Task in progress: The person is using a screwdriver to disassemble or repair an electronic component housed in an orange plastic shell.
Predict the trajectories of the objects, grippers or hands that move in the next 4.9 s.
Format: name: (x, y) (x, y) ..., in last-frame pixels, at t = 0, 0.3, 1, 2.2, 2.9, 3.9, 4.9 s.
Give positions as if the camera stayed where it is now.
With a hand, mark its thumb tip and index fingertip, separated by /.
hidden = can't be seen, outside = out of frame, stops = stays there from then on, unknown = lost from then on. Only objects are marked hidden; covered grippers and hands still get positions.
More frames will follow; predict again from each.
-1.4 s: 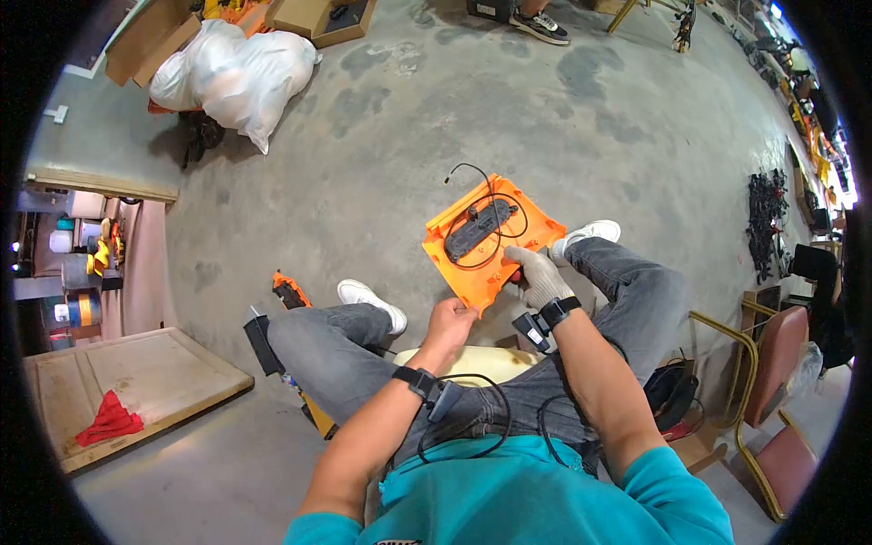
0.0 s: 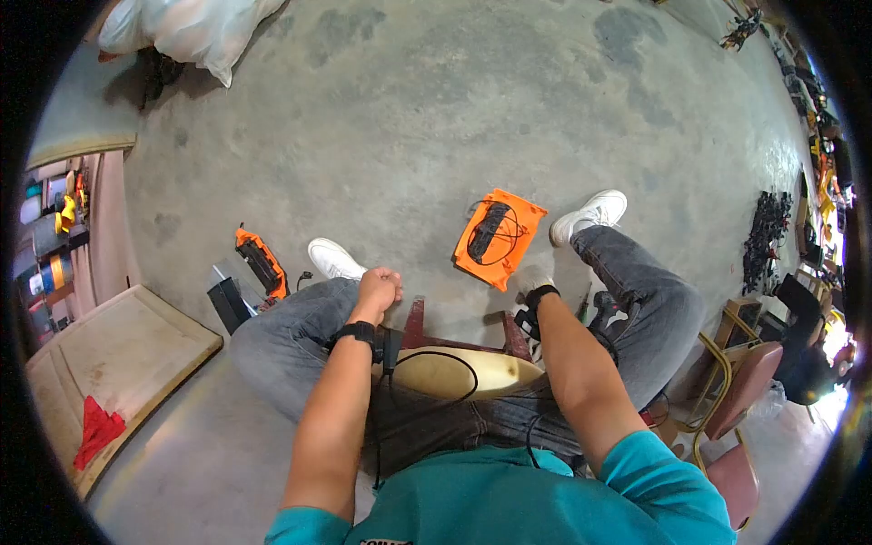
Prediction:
black-handled screwdriver: hidden (527, 263) (522, 261) (760, 279) (568, 373) (559, 339) (552, 338)
left hand: (395, 270)/(398, 275) (388, 272)/(390, 275) (384, 247)/(386, 248) (414, 283)/(415, 284) (425, 282)/(421, 284) (461, 269)/(456, 269) (488, 249)/(479, 252)
right hand: (510, 277)/(518, 280) (519, 279)/(519, 266) (513, 270)/(521, 255) (758, 299)/(745, 287) (567, 376)/(566, 375) (555, 348)/(554, 350) (553, 349)/(554, 349)

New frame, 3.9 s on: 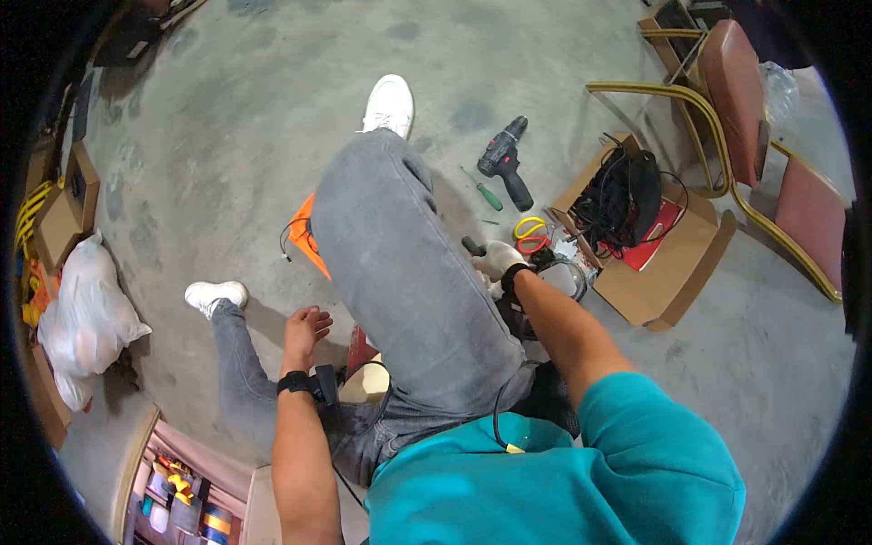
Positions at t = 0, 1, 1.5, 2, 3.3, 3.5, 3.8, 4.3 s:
orange plastic shell with black module and cable: (305, 234) (305, 234) (305, 234) (333, 230) (248, 319) (252, 338) (270, 339) (268, 329)
green-handled screwdriver: (484, 191) (484, 191) hidden hidden (263, 345) (262, 408) (296, 403) (307, 389)
left hand: (311, 306)/(316, 304) (307, 277)/(312, 279) (312, 283)/(315, 288) (328, 263)/(323, 265) (259, 369)/(249, 348) (266, 385)/(253, 368) (275, 390)/(256, 365) (259, 378)/(239, 353)
right hand: (472, 259)/(480, 256) (488, 249)/(493, 245) (482, 199)/(496, 195) (518, 207)/(532, 206) (293, 337)/(292, 291) (278, 401)/(272, 365) (306, 399)/(296, 364) (325, 383)/(312, 351)

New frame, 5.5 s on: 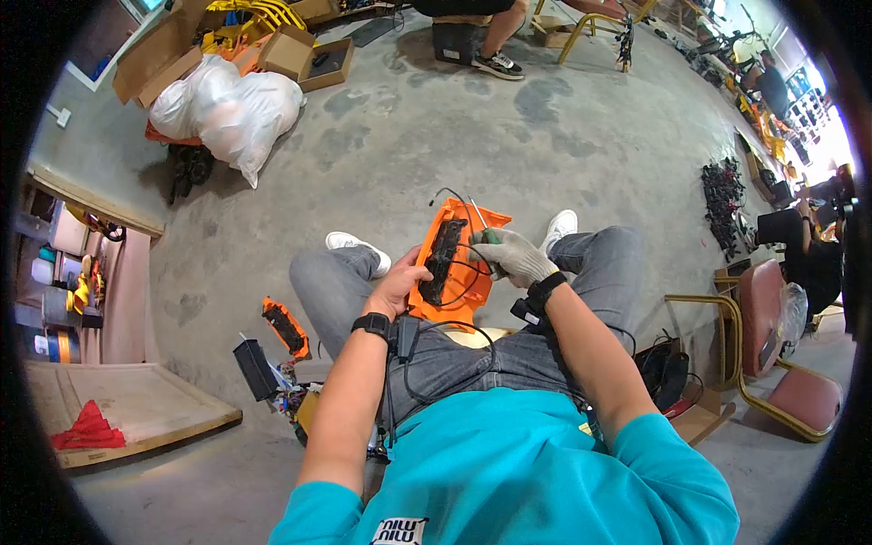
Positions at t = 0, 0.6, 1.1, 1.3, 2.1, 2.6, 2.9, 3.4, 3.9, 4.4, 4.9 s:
orange plastic shell with black module and cable: (456, 260) (414, 234) (418, 237) (418, 236) (430, 240) (431, 240) (439, 242) (445, 243) (447, 245) (430, 234) (428, 239)
green-handled screwdriver: (486, 232) (528, 223) (494, 256) (515, 240) (455, 290) (455, 285) (449, 282) (449, 280) (451, 278) (468, 264) (582, 225)
left hand: (428, 273)/(437, 247) (395, 244)/(400, 237) (401, 240)/(396, 228) (400, 235)/(398, 227) (398, 232)/(412, 229) (398, 232)/(413, 229) (411, 233)/(419, 229) (405, 229)/(422, 228) (413, 232)/(423, 231) (397, 229)/(411, 223) (403, 231)/(415, 230)
right hand: (474, 244)/(474, 249) (512, 228)/(513, 231) (485, 272)/(486, 275) (499, 241)/(497, 244) (452, 309)/(455, 313) (450, 309)/(453, 314) (445, 302)/(447, 304) (448, 300)/(450, 303) (452, 300)/(449, 300) (457, 283)/(459, 292) (573, 221)/(568, 223)

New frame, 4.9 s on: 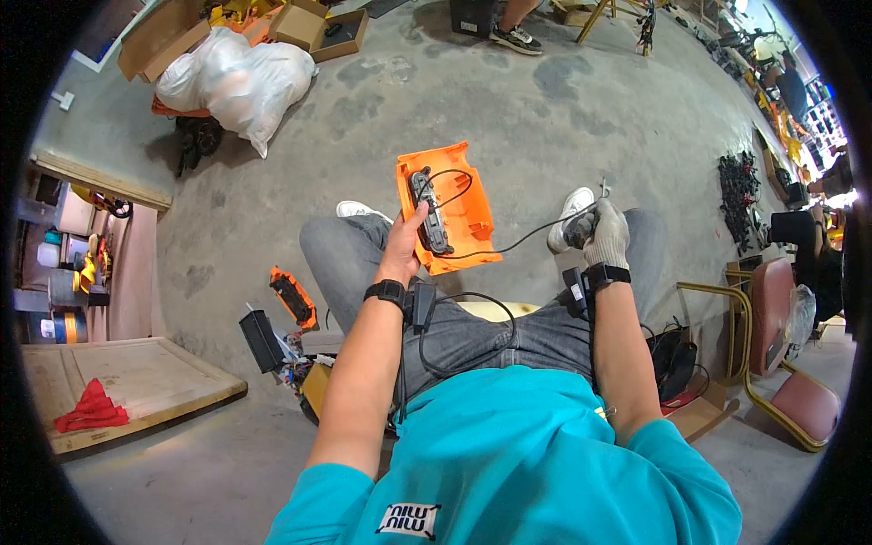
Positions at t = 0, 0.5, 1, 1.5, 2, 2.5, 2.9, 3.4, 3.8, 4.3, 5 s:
orange plastic shell with black module and cable: (446, 207) (449, 212) (433, 217) (452, 227) (451, 227) (452, 224) (452, 224) (455, 224) (453, 223) (449, 224) (447, 226)
green-handled screwdriver: (604, 202) (599, 187) (615, 193) (483, 237) (491, 239) (486, 240) (486, 241) (488, 253) (479, 252) (481, 239) (483, 235)
left hand: (419, 197)/(431, 198) (416, 199)/(430, 197) (414, 203)/(423, 200) (440, 217)/(440, 211) (442, 233)/(438, 208) (435, 232)/(433, 205) (435, 233)/(433, 204) (439, 231)/(433, 203) (436, 227)/(430, 203) (433, 229)/(425, 208) (431, 232)/(423, 214)
right hand: (594, 197)/(589, 199) (585, 187)/(583, 180) (602, 190)/(606, 185) (496, 242)/(489, 230) (501, 243)/(496, 232) (497, 245)/(492, 236) (496, 246)/(491, 236) (495, 240)/(488, 260) (483, 253)/(484, 268) (492, 231)/(495, 226) (502, 226)/(502, 226)

